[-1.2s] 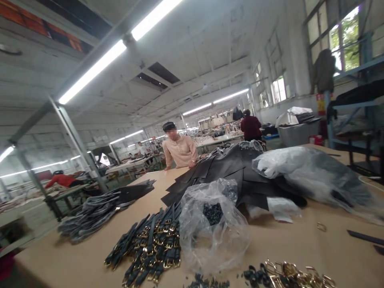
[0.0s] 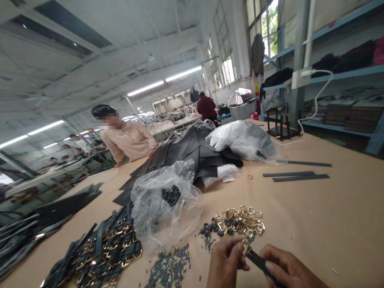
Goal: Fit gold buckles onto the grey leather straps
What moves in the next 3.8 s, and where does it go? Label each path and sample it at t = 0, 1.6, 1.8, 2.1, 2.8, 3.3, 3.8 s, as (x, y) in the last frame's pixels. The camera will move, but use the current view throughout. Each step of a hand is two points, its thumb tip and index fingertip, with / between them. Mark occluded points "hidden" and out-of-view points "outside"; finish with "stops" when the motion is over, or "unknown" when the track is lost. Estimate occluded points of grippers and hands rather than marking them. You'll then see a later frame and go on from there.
grey leather strap: (259, 262) hidden (244, 254) (246, 256) (252, 258) outside (253, 281)
gold buckle: (247, 247) hidden hidden (255, 262) (255, 259) (251, 277) (238, 272)
left hand: (246, 242)/(248, 242) (248, 228)/(246, 224) (251, 256)/(251, 264) (257, 256)/(256, 261) (256, 264)/(259, 255) (261, 285)/(256, 276) (247, 277)/(238, 278)

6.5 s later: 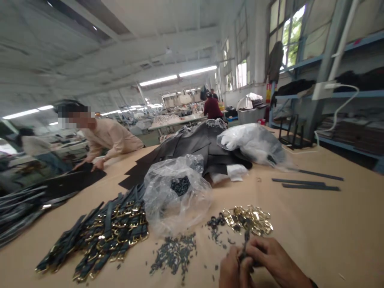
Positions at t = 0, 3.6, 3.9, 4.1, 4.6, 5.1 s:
grey leather strap: (311, 187) hidden (257, 264) (249, 268) (250, 272) (265, 260)
left hand: (247, 251)/(249, 259) (167, 227)/(170, 218) (239, 252)/(244, 262) (234, 250)/(239, 269) (221, 246)/(222, 256) outside

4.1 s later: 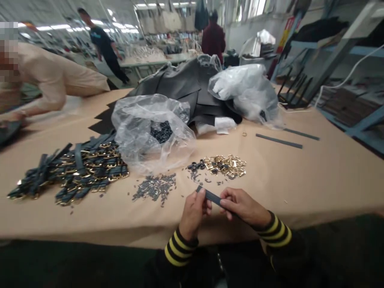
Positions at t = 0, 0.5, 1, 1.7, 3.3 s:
grey leather strap: (217, 200) (218, 203) (233, 195) (227, 216) (215, 203)
left hand: (206, 189)/(209, 201) (195, 186)/(195, 193) (228, 221)/(226, 228) (208, 190)/(207, 196) (214, 204)/(219, 200)
right hand: (219, 201)/(221, 203) (230, 206)/(221, 202) (232, 188)/(230, 190) (216, 204)/(215, 204) (215, 204)/(215, 205)

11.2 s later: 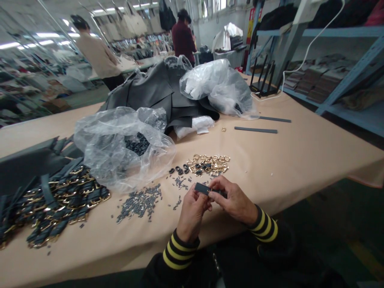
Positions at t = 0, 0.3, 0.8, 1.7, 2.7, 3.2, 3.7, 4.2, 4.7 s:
grey leather strap: (208, 191) (205, 192) (206, 194) (214, 196) (207, 201) (200, 195) (197, 191) (202, 188) (204, 192)
gold buckle: (210, 196) (209, 198) (211, 198) (208, 200) (195, 201) (186, 199) (183, 198) (187, 200) (187, 202)
left hand: (209, 190)/(208, 191) (205, 193)/(206, 192) (209, 195)/(207, 196) (208, 204)/(213, 196) (201, 202)/(199, 204) (194, 196)/(194, 202) (191, 194)/(190, 201) (194, 197)/(194, 203) (196, 199)/(195, 204)
right hand: (209, 195)/(209, 191) (210, 197)/(209, 198) (213, 196)/(213, 198) (213, 197)/(217, 195) (207, 205)/(210, 205) (197, 186)/(198, 188) (198, 173)/(196, 173) (201, 192)/(199, 193) (201, 194)/(202, 193)

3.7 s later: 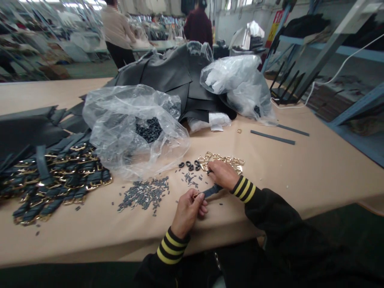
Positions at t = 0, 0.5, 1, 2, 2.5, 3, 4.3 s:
grey leather strap: (212, 191) (220, 189) (223, 194) (223, 191) (224, 196) (227, 209) (219, 222)
gold buckle: (196, 196) (202, 200) (204, 202) (203, 204) (202, 205) (209, 208) hidden
small dark keeper loop: hidden (218, 194) (221, 197) (221, 201) (220, 198) (226, 209) (220, 222)
left hand: (206, 194)/(203, 200) (211, 198)/(210, 204) (214, 200)/(211, 206) (217, 203)/(220, 205) (217, 203)/(214, 208) (222, 208)/(217, 214) (216, 222)/(217, 223)
right hand: (213, 172)/(210, 171) (218, 193)/(215, 193) (221, 196)/(221, 195) (217, 205)/(216, 206) (228, 197)/(224, 185) (232, 214)/(236, 223) (218, 219)/(225, 229)

